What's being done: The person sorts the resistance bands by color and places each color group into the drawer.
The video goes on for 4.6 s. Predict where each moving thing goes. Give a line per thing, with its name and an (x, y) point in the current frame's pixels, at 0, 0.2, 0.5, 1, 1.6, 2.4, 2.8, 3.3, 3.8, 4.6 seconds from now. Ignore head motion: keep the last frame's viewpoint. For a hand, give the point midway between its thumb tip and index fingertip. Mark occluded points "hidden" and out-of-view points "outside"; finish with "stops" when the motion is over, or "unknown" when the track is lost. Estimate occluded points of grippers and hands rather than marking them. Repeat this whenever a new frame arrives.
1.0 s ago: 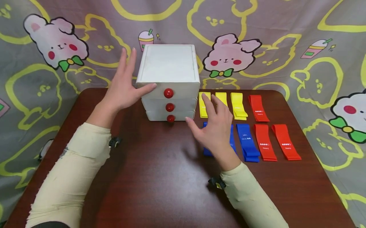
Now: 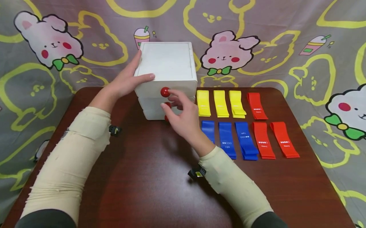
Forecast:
white drawer with red knob: (166, 89) (166, 89) (165, 89) (165, 89) (165, 93) (164, 101) (164, 105) (165, 112) stops
right hand: (164, 98) (162, 97) (163, 93) (163, 92) (164, 98) (164, 109) (165, 117) (165, 130) (167, 135) (195, 139)

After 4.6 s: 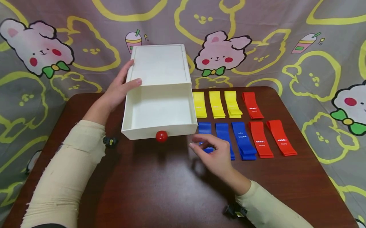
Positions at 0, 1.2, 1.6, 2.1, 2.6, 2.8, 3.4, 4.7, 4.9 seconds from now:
blue resistance band: (205, 130) (205, 130) (207, 140) (207, 140) (208, 141) (208, 142) (209, 139) (218, 116) (221, 107)
right hand: (191, 142) (205, 122) (204, 123) (205, 126) (207, 127) (208, 128) (212, 125) (230, 101) (236, 94)

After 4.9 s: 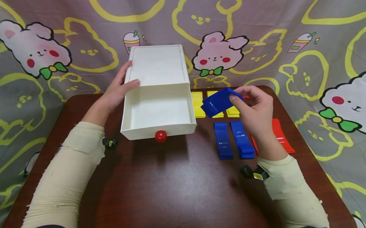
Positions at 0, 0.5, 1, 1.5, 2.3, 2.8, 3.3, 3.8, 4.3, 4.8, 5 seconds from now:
blue resistance band: (218, 102) (217, 82) (187, 83) (142, 106) (150, 112) (158, 113) (166, 113) stops
right hand: (233, 93) (233, 73) (204, 69) (150, 92) (154, 99) (165, 97) (175, 96) (182, 96) (199, 95) (213, 109) (216, 114)

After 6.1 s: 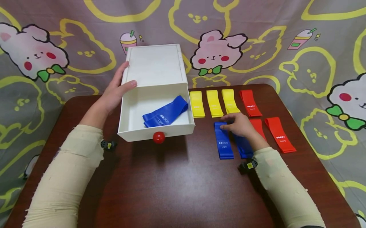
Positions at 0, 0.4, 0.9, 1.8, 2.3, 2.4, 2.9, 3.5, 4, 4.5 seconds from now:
blue resistance band: (224, 141) (223, 141) (223, 140) (220, 128) (219, 113) (219, 111) (219, 93) (213, 70) (193, 81) (166, 93)
right hand: (221, 123) (221, 126) (223, 124) (226, 116) (228, 105) (230, 102) (233, 82) (231, 54) (204, 61) (172, 77)

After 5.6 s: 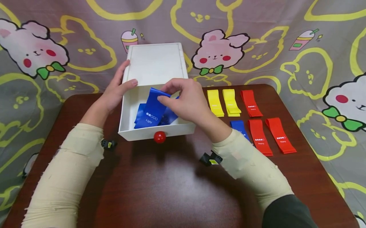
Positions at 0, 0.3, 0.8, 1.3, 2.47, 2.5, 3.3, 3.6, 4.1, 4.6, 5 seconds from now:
blue resistance band: (238, 127) (238, 127) (238, 127) (238, 127) (238, 127) (238, 127) (238, 127) (238, 127) (244, 140) stops
right hand: (159, 94) (165, 94) (174, 93) (192, 91) (234, 108) (234, 108) (239, 116) (240, 119) (239, 121) (239, 125) (240, 126)

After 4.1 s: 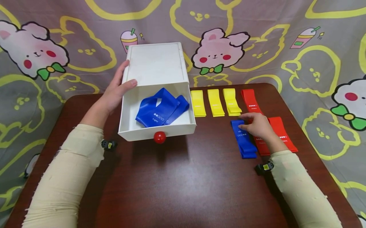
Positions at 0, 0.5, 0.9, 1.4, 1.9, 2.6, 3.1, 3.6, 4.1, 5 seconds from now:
blue resistance band: (244, 139) (244, 140) (244, 140) (239, 134) (233, 123) (229, 100) (206, 78) (158, 97) (145, 108) (167, 106)
right hand: (240, 121) (240, 125) (241, 125) (241, 122) (242, 113) (241, 87) (220, 62) (162, 80) (145, 92) (187, 90)

